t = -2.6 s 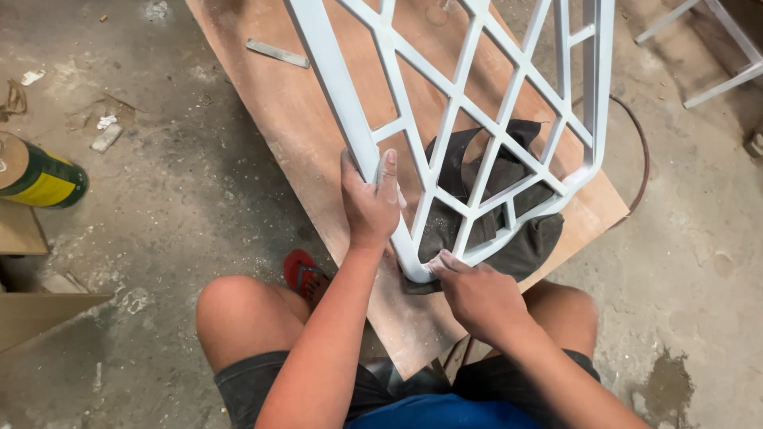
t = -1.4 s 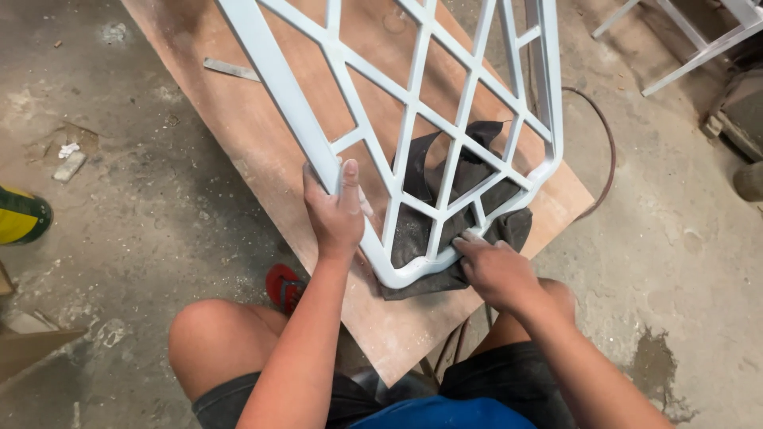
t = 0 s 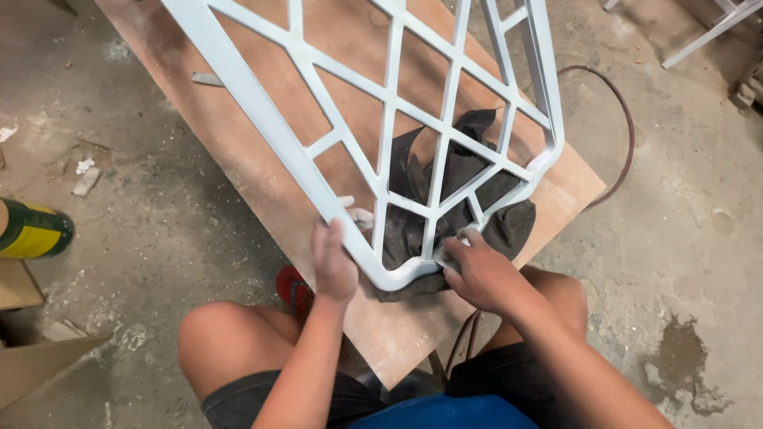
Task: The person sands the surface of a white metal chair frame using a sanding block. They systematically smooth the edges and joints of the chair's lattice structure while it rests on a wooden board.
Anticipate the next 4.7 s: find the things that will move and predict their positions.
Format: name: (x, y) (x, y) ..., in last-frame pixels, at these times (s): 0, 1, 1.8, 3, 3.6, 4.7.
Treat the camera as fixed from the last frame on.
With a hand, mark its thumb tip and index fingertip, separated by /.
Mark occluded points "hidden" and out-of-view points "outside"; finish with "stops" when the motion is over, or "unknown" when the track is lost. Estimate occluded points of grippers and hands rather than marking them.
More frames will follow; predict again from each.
grey sanding block: (446, 253) (446, 259) (443, 257) (446, 257) (464, 240) (466, 236)
left hand: (333, 217)/(350, 200) (352, 211)/(354, 219) stops
right hand: (447, 272)/(444, 250) (444, 269)/(442, 256) (444, 277)/(440, 268) (440, 268)/(435, 255) (464, 257)/(466, 253) (473, 252)/(462, 242)

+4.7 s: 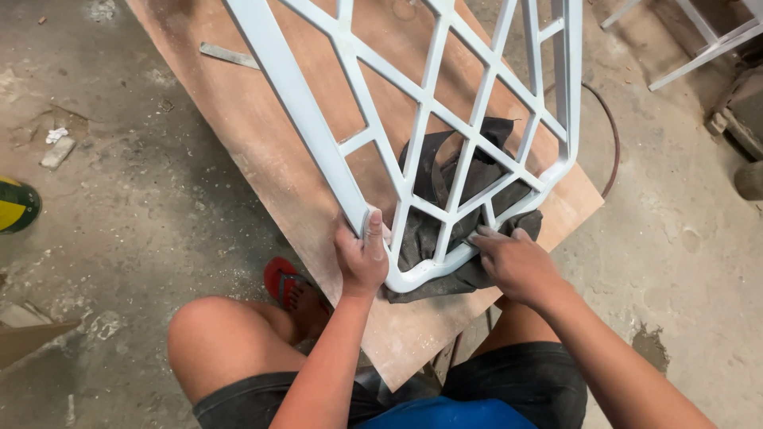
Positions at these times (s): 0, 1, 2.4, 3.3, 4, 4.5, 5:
grey sanding block: (479, 238) (477, 241) (543, 247) (525, 214) stops
right hand: (487, 255)/(474, 244) (485, 264)/(474, 251) (541, 260)/(535, 238) (527, 238)/(515, 227) (519, 237)/(510, 225) (526, 242)/(514, 232) (520, 240)/(511, 229)

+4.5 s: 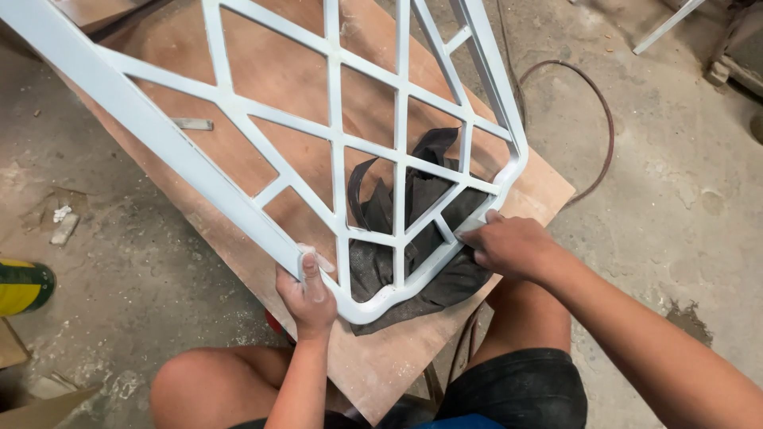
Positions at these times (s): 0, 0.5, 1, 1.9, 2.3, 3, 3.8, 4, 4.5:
right hand: (478, 255)/(468, 245) (470, 254)/(465, 242) (472, 247)/(461, 240) (494, 240)/(475, 227) (470, 245)/(462, 234) (466, 242)/(461, 231) (477, 254)/(466, 235) (474, 258)/(466, 241) (476, 255)/(471, 244)

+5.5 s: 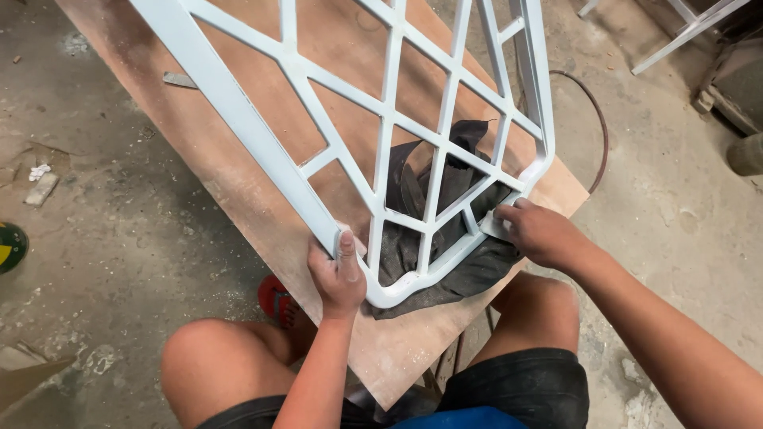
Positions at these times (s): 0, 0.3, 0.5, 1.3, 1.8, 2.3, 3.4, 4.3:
grey sanding block: (496, 225) (516, 229) (526, 236) (492, 221) (494, 220) (491, 222) (509, 208) (550, 299)
left hand: (344, 231)/(346, 234) (344, 231)/(348, 233) (345, 230)/(348, 234) (345, 231)/(345, 232) (345, 231)/(350, 236) (345, 231)/(349, 237) (350, 230)/(350, 233) (428, 331)/(389, 323)
right hand: (514, 231)/(499, 216) (505, 230)/(512, 238) (513, 227)/(514, 237) (496, 239)/(488, 230) (499, 242)/(490, 231) (496, 243)/(487, 233) (512, 218)/(504, 214) (541, 309)/(549, 305)

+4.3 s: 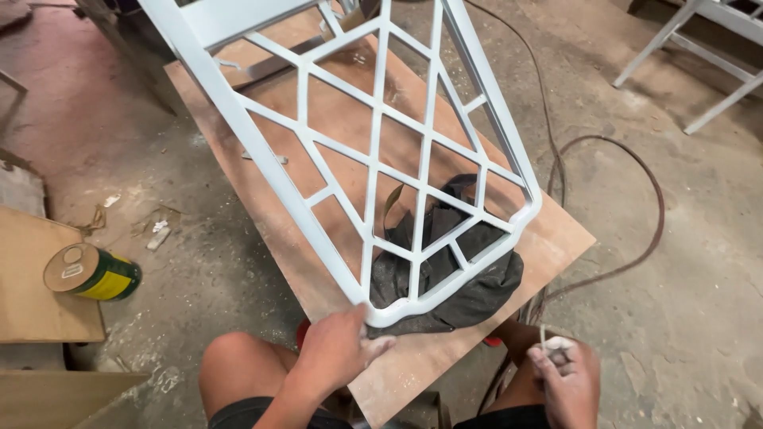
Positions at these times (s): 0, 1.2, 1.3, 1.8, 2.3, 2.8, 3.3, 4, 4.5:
grey sanding block: (544, 341) (522, 332) (521, 330) (524, 278) (431, 258) (419, 276) (416, 288) (414, 275) (414, 285)
dark sandpaper sheet: (395, 214) (368, 206) (342, 211) stops
left hand: (395, 340)/(364, 332) (344, 214)/(353, 187) (346, 252)/(354, 197) (315, 204)/(298, 175) (348, 174)/(329, 124) (344, 172)/(325, 125) stops
right hand: (534, 349)/(544, 347) (519, 336)/(512, 346) (515, 338)/(518, 347) (536, 287)/(521, 262) (418, 267)/(443, 257) (406, 281)/(439, 282) (410, 298)/(434, 297) (405, 284)/(436, 284) (405, 300)/(434, 294)

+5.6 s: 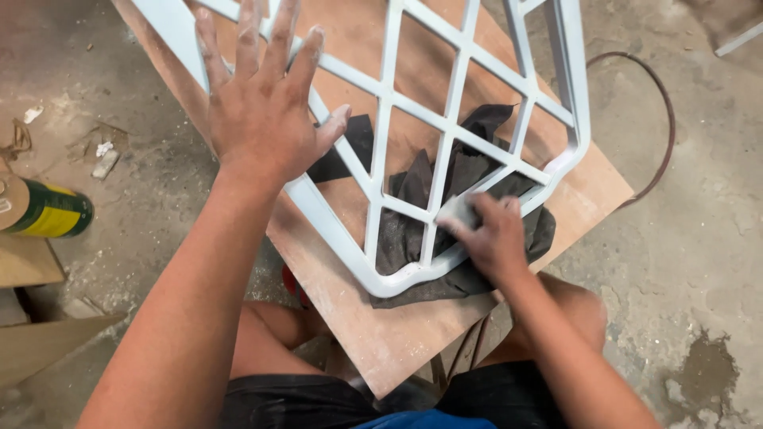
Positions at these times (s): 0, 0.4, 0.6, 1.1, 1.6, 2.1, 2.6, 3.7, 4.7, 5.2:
grey sanding block: (458, 213) (455, 175) (452, 198) (452, 136) (449, 99) (446, 108) (453, 96) (452, 135) (447, 247) (468, 93)
left hand: (349, 105)/(319, 27) (348, 106)/(319, 29) (351, 113)/(321, 36) (353, 112)/(322, 32) (352, 108)/(320, 37) (351, 110)/(322, 39) (352, 113)/(324, 41) (357, 113)/(326, 42) (456, 275)/(463, 204) (464, 144)/(486, 102)
right hand: (440, 226)/(465, 209) (442, 183)/(465, 185) (442, 223)/(459, 197) (411, 202)/(447, 141) (398, 173)/(448, 98) (393, 181)/(447, 105) (395, 169)/(451, 93) (399, 203)/(449, 129) (475, 249)/(462, 237) (501, 185)/(531, 151)

